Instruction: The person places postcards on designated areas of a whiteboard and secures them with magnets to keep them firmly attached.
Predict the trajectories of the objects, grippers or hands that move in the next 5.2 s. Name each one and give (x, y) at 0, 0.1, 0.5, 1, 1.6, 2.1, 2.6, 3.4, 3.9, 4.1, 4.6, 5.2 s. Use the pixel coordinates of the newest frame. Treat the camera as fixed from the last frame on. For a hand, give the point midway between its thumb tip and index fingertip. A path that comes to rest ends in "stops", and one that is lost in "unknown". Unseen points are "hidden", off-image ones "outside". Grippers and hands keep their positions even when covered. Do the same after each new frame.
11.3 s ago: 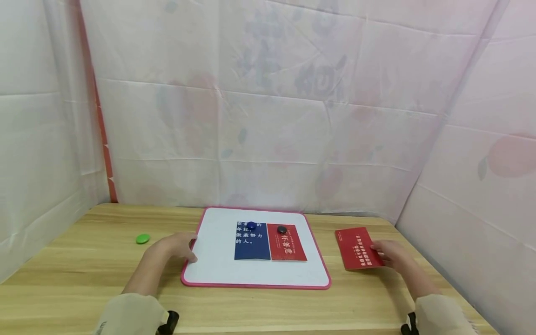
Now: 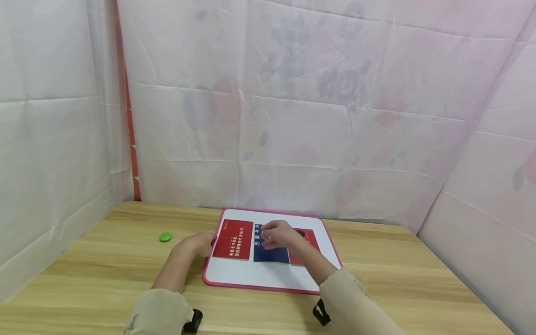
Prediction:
green round magnet: (166, 236) (166, 236) (166, 236) (166, 236) (166, 236) (166, 236) (166, 236) (170, 234) (168, 239) (171, 238) (179, 237) (200, 224)
right hand: (266, 234) (273, 235) (305, 254) (341, 276) (346, 280) stops

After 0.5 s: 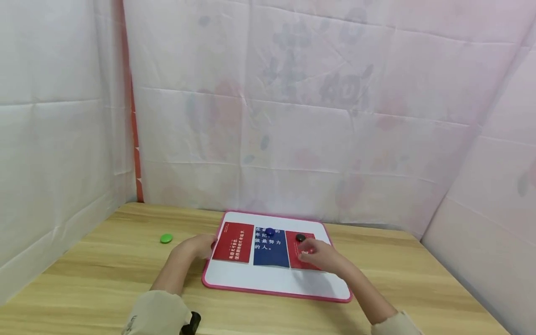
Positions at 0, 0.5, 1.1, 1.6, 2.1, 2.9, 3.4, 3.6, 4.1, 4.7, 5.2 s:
green round magnet: (166, 238) (166, 238) (166, 238) (166, 238) (166, 238) (170, 235) (168, 240) (172, 240) (179, 239) (201, 226) (219, 221)
right hand: (304, 258) (341, 281) (346, 285) stops

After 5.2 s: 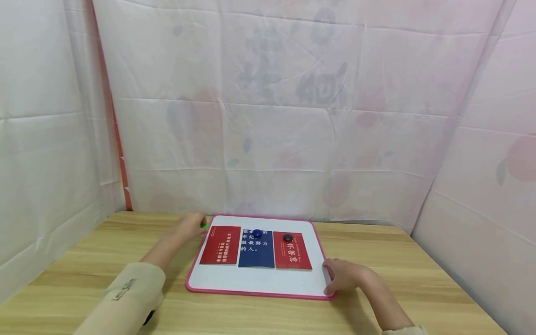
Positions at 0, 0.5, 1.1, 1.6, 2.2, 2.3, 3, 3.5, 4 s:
green round magnet: (204, 224) (220, 226) (224, 229) (226, 230) stops
left hand: (209, 231) (225, 231) (228, 233) (229, 234) stops

